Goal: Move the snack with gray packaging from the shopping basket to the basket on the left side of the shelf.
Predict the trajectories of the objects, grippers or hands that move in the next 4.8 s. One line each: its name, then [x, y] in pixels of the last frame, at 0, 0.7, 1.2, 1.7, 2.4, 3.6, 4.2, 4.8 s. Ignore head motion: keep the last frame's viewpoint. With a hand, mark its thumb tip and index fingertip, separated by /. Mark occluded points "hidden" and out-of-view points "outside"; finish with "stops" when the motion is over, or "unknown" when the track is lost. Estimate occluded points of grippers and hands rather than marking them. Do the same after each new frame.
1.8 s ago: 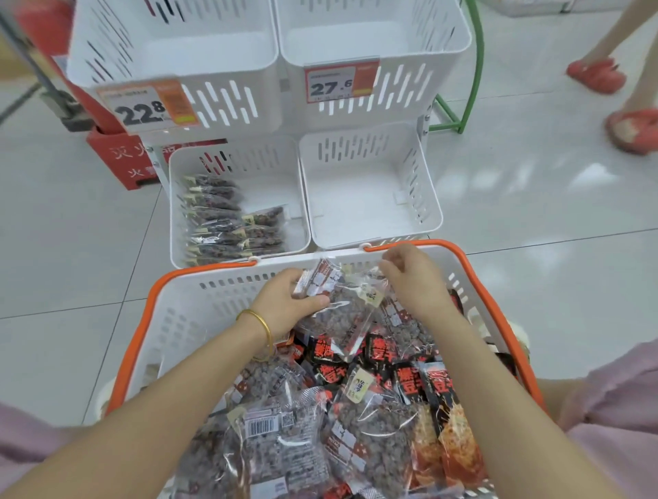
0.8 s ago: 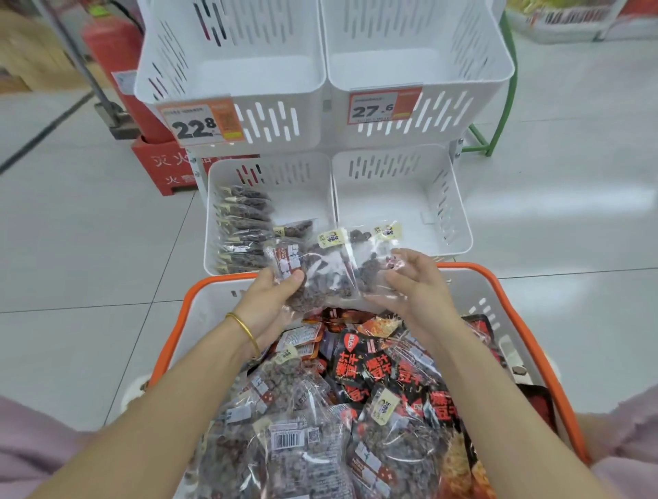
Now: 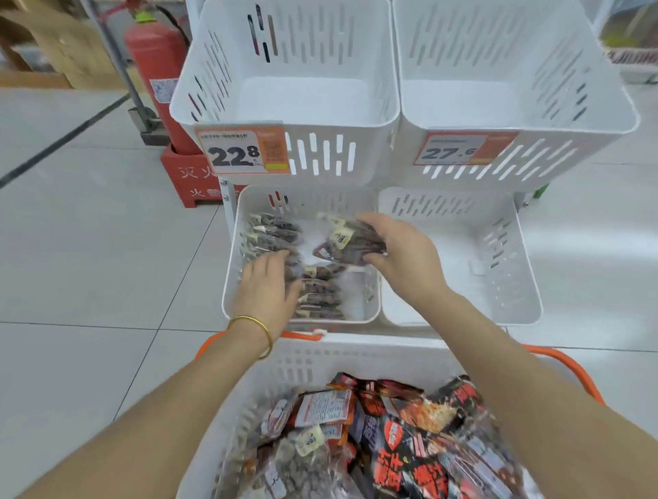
clear gray seed packet: [347, 245] [324, 253] [328, 251] [317, 257] stops
clear gray seed packet: [355, 235] [326, 245] [329, 238] [317, 245] stops
clear gray seed packet: hidden hidden hidden hidden [481, 481] [454, 437] [442, 456] [458, 477]
clear gray seed packet: hidden hidden hidden hidden hidden outside outside [346, 454]
left hand: [296, 275]/[283, 246] [295, 286]/[291, 268] [294, 284]/[291, 268] [295, 285]/[291, 268] [294, 287]/[283, 270] [377, 491]/[370, 495] [358, 478]/[365, 496] [331, 409]/[342, 351]
right hand: [368, 253]/[359, 212] [323, 252]/[332, 224] [364, 248]/[348, 222] [323, 255]/[325, 241] [439, 382]/[415, 365] [468, 423]/[465, 383] [455, 418]/[467, 401] [457, 439]/[466, 418]

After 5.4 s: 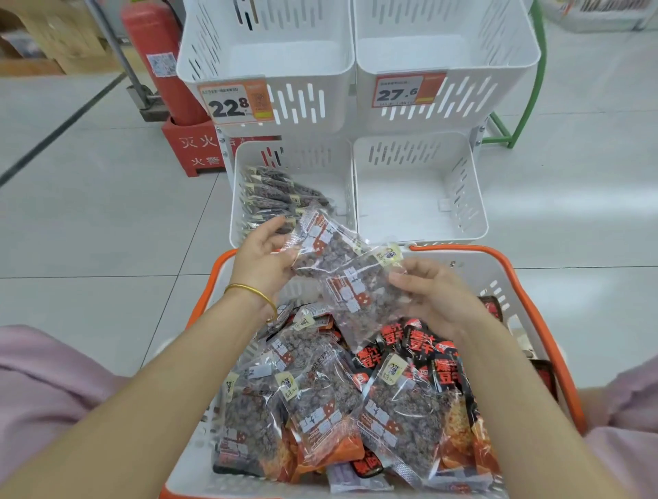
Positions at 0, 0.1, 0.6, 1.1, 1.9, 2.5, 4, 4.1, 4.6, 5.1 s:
clear gray seed packet: [365, 294] [356, 289] [358, 281] [333, 253] [308, 170] [298, 173] [298, 183] stops
clear gray seed packet: [324, 245] [328, 237] [340, 251] [323, 231] [310, 166] [300, 170] stops
clear gray seed packet: [321, 406] [321, 406] [321, 406] [321, 406] [321, 406] [321, 406] [321, 406] [324, 402] [339, 337] [344, 292]
clear gray seed packet: [288, 345] [288, 345] [288, 345] [288, 345] [288, 345] [288, 345] [288, 345] [294, 338] [300, 298] [311, 273]
left hand: [292, 253]/[285, 218] [295, 256]/[284, 218] [355, 263]/[310, 230] [341, 246]/[307, 217] [287, 215]/[288, 204] [291, 220]/[288, 200] [274, 297]/[269, 272] [286, 303]/[282, 274] [305, 286]/[301, 287] [330, 267]/[318, 258]
right hand: [384, 280]/[389, 274] [374, 283]/[378, 277] [375, 266]/[381, 263] [348, 232]/[373, 216] [325, 175]/[310, 154] [292, 176]/[295, 163] [303, 373]/[319, 313] [305, 363]/[317, 307] [332, 300]/[352, 286] [367, 246]/[371, 255]

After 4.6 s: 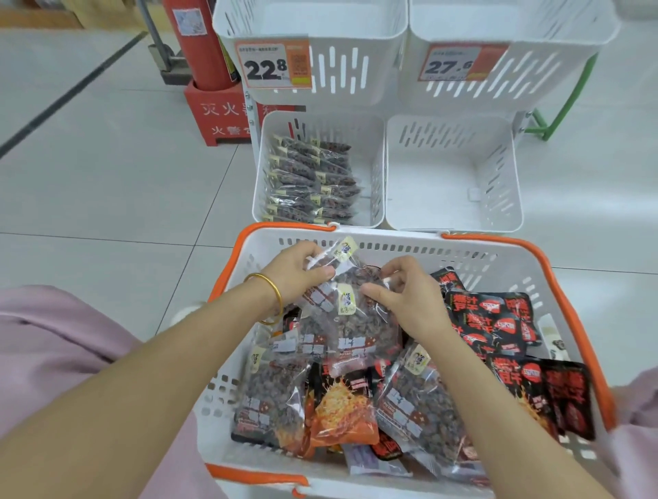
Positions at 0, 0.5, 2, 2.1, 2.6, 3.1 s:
clear gray seed packet: [363, 321] [374, 275] [299, 147] [315, 148] [342, 130] [327, 131]
clear gray seed packet: [332, 278] [348, 253] [290, 137] [306, 138] [338, 123] [324, 125]
left hand: [335, 266]/[330, 266] [366, 248]/[351, 238] [282, 162]/[281, 129] [288, 163]/[286, 127] [310, 151]/[303, 122] [312, 146]/[301, 120]
right hand: [362, 283]/[383, 270] [405, 229]/[409, 239] [319, 146]/[308, 130] [339, 147]/[328, 134] [365, 144]/[354, 123] [337, 128]/[336, 117]

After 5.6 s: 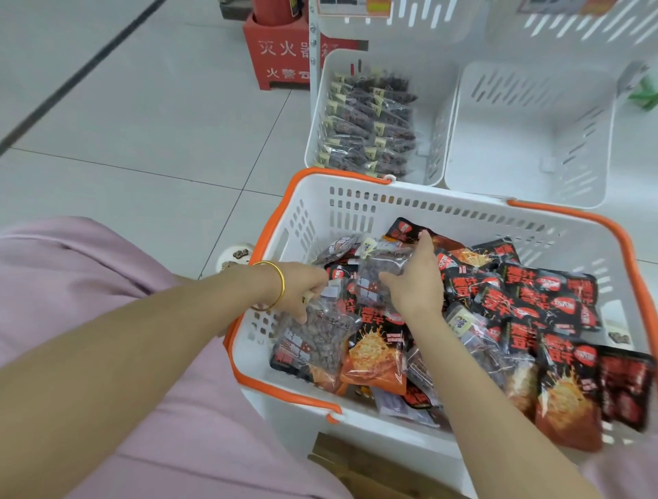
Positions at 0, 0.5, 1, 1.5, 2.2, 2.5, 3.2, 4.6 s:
clear gray seed packet: [380, 278] [444, 226] [420, 218] [461, 126] [465, 146] [459, 104] [443, 115] [424, 147]
clear gray seed packet: [319, 331] [363, 237] [393, 207] [447, 136] [425, 158] [425, 158] [425, 158] [417, 163]
left hand: [307, 319]/[313, 297] [360, 215]/[353, 192] [420, 213]/[393, 163] [419, 127]/[405, 90] [390, 153]/[391, 126] [399, 146]/[405, 115] [399, 161]/[402, 134] [396, 156]/[395, 127]
right hand: [384, 268]/[425, 229] [462, 191]/[468, 190] [435, 187]/[440, 191] [457, 120]/[486, 111] [475, 133]/[492, 144] [471, 102]/[480, 106] [453, 111]/[461, 117] [408, 158]/[427, 135]

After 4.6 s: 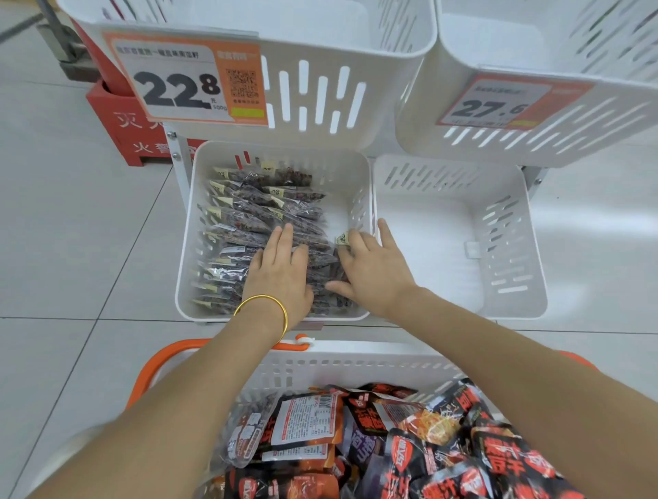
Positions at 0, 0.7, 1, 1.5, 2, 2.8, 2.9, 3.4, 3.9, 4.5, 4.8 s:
clear gray seed packet: [339, 283] [351, 292] [351, 292] [351, 292] [351, 292] [351, 292] [351, 292] hidden hidden hidden hidden
clear gray seed packet: outside outside outside outside outside outside outside [382, 432] [368, 213] [342, 209] [340, 205]
clear gray seed packet: outside outside outside outside outside outside outside [333, 418] [377, 190] [345, 201] [344, 197]
left hand: [310, 276]/[304, 236] [302, 260]/[305, 220] [353, 426]/[376, 361] outside/[348, 451] outside/[252, 485] outside/[293, 455] outside/[322, 461] [364, 467]/[347, 333] [323, 224]/[312, 182] [325, 228]/[317, 187] [323, 231]/[316, 189]
right hand: [327, 280]/[345, 242] [390, 315]/[375, 281] outside/[449, 461] outside outside outside outside [394, 492]/[387, 450] [377, 193]/[383, 190] [332, 211]/[353, 193] [335, 206]/[351, 198]

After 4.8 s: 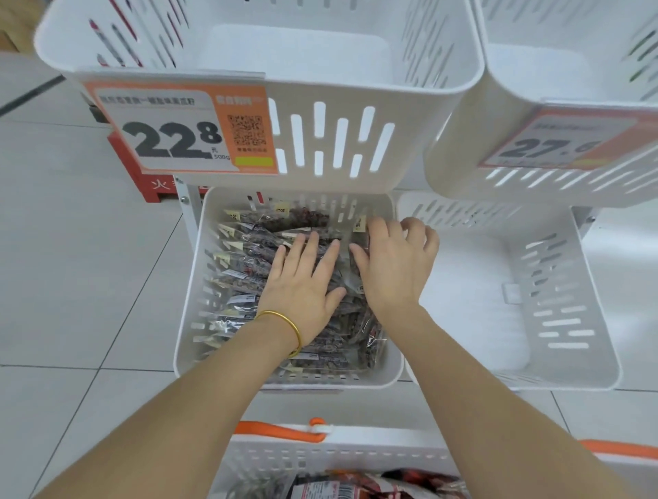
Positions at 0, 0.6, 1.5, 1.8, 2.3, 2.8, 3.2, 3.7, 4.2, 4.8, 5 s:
clear gray seed packet: [360, 247] [360, 261] [365, 277] [365, 277] [365, 277] [365, 277] [365, 277] hidden hidden hidden hidden
clear gray seed packet: [364, 239] [364, 253] [369, 260] [369, 260] [369, 260] [369, 260] [369, 260] hidden hidden hidden hidden
clear gray seed packet: outside outside outside outside outside outside outside [395, 248] [350, 205] [345, 210] [341, 212]
left hand: [342, 279]/[333, 232] [335, 280]/[325, 234] outside outside outside outside outside [314, 286]/[306, 250] [331, 254]/[313, 206] [327, 251]/[297, 226] [325, 254]/[298, 228]
right hand: [355, 250]/[373, 241] [327, 273]/[351, 235] outside outside outside outside outside [411, 265]/[415, 251] [379, 221]/[371, 214] [384, 227]/[371, 224] [362, 237]/[363, 204]

